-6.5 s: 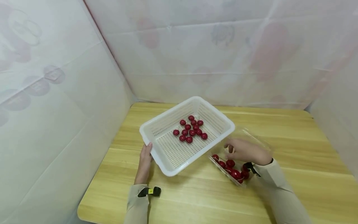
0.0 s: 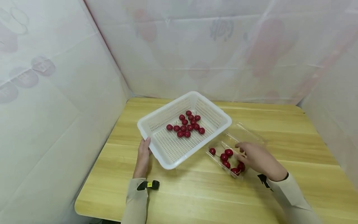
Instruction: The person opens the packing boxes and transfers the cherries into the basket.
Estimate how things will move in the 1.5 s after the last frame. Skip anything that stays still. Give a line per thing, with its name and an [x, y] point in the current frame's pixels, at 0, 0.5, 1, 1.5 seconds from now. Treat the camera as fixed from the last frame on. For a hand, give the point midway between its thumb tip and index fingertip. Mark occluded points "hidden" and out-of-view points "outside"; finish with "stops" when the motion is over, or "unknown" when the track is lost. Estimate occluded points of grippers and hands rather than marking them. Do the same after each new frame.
red cherry: hidden [238, 159] [235, 156] [240, 150]
right hand: [239, 153] [238, 160] [236, 160] [239, 153]

